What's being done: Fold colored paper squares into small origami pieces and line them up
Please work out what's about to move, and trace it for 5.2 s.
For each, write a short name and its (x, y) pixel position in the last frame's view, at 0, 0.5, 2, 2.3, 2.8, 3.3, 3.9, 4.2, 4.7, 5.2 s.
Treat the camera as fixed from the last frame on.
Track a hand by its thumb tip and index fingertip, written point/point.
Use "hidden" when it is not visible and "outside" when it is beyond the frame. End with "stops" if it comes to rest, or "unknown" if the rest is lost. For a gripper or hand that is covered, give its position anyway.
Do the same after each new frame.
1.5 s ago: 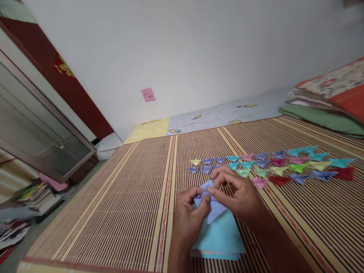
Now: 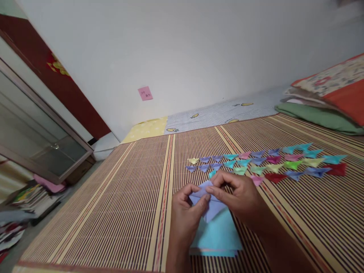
lavender origami paper: (209, 201) (209, 200) (209, 203) (210, 204) (199, 196) (205, 196) (214, 199) (211, 204) (200, 192) (209, 203)
left hand: (211, 193)/(203, 198) (203, 187)/(199, 197) (214, 199)/(204, 201) (218, 201)/(210, 205) (202, 187)/(199, 195) (208, 189)/(203, 198) (204, 188)/(206, 205) (216, 198)/(208, 202) (202, 189)/(198, 193) (215, 202)/(207, 207)
right hand: (208, 186)/(216, 195) (207, 183)/(219, 193) (208, 190)/(208, 183) (208, 192)/(209, 192) (205, 191)/(213, 200) (210, 183)/(209, 182) (211, 176)/(215, 188) (207, 181)/(212, 193) (212, 184)/(219, 196) (208, 187)/(214, 196)

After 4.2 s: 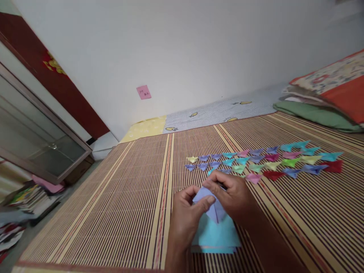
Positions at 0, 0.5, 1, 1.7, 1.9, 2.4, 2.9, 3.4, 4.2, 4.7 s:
lavender origami paper: (210, 202) (199, 190) (207, 201) (197, 172) (198, 176) (199, 183) (201, 183) (198, 182) (199, 177) (201, 178)
left hand: (215, 197)/(207, 201) (200, 188)/(197, 191) (214, 200)/(206, 206) (195, 181)/(193, 186) (197, 182)/(194, 180) (198, 187)/(197, 183) (199, 189)/(198, 193) (199, 184)/(198, 186) (201, 182)/(193, 174) (196, 181)/(198, 178)
right hand: (205, 180)/(211, 192) (210, 183)/(217, 194) (207, 186)/(212, 195) (200, 184)/(198, 182) (197, 187)/(194, 181) (209, 187)/(205, 185) (204, 183)/(206, 190) (205, 180)/(207, 188) stops

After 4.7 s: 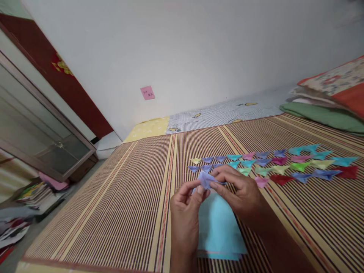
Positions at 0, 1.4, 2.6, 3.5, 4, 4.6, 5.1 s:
lavender origami paper: (206, 180) (201, 186) (204, 189) (204, 189) (207, 192) (207, 193) (209, 194)
left hand: (201, 183)/(202, 180) (204, 184)/(196, 187) (205, 184)/(202, 189) (207, 186)/(202, 189) (210, 187)/(205, 189) (207, 188)/(207, 193) (210, 187)/(205, 191)
right hand: (211, 181)/(213, 190) (209, 181)/(215, 193) (210, 182)/(210, 187) (208, 183)/(208, 182) (211, 180)/(210, 186) (211, 183)/(208, 182) (211, 183)/(210, 190)

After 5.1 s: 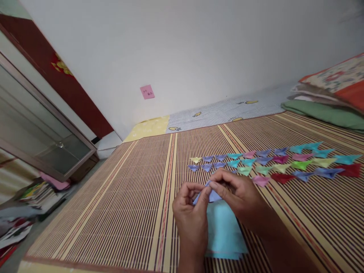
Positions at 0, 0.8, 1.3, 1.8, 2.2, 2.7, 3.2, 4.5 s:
lavender origami paper: (209, 193) (212, 186) (212, 194) (203, 185) (205, 185) (205, 184) (209, 186) (213, 178)
left hand: (209, 186)/(205, 190) (220, 190)/(213, 194) (221, 192)/(220, 202) (207, 186)/(208, 195) (210, 185)/(209, 195) (208, 184)/(210, 189) (207, 183)/(213, 196) (212, 185)/(215, 194)
right hand: (210, 182)/(210, 189) (217, 174)/(217, 182) (212, 180)/(216, 190) (208, 186)/(210, 190) (210, 182)/(208, 187) (213, 179)/(216, 190) (208, 192)/(212, 194) (213, 180)/(216, 182)

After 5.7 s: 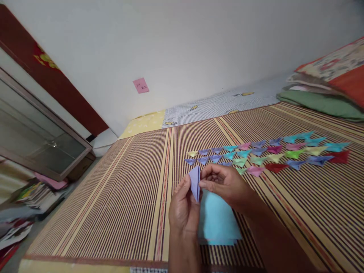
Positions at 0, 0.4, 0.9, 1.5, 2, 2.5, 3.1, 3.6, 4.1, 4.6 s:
lavender origami paper: (196, 183) (197, 179) (198, 174) (198, 175) (198, 177) (201, 179) (200, 182) (200, 177) (204, 182) (211, 189)
left hand: (191, 173)/(192, 175) (193, 173)/(194, 173) (197, 178)/(199, 171) (191, 181)/(196, 172) (194, 181)/(196, 175) (194, 182)/(195, 167) (194, 184)/(198, 170) (201, 177)/(188, 163) (206, 178)/(198, 169) (207, 178)/(217, 189)
right hand: (199, 184)/(201, 181) (199, 177)/(202, 181) (200, 175)/(201, 180) (208, 172)/(202, 174) (200, 175)/(196, 174) (203, 175)/(202, 174) (205, 176)/(199, 175) (206, 169)/(202, 173) (205, 171)/(200, 173) (204, 172)/(207, 182)

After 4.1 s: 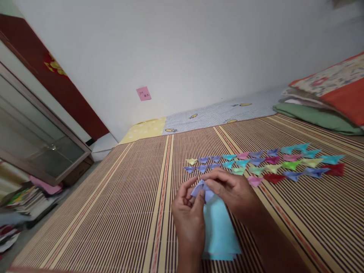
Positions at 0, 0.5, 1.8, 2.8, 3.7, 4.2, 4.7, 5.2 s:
lavender origami paper: (203, 191) (210, 198) (190, 188) (196, 195) (197, 189) stops
left hand: (205, 187)/(198, 178) (207, 187)/(216, 198) (183, 182)/(188, 190) (192, 183)/(195, 192) (195, 187)/(194, 183) (195, 195)/(193, 181) (197, 197)/(194, 180) (198, 195)/(196, 183)
right hand: (204, 180)/(200, 182) (204, 181)/(207, 191) (195, 187)/(198, 198) (198, 185)/(201, 192) (201, 181)/(200, 178) (204, 192)/(198, 186) (205, 191)/(198, 185) (202, 187)/(200, 189)

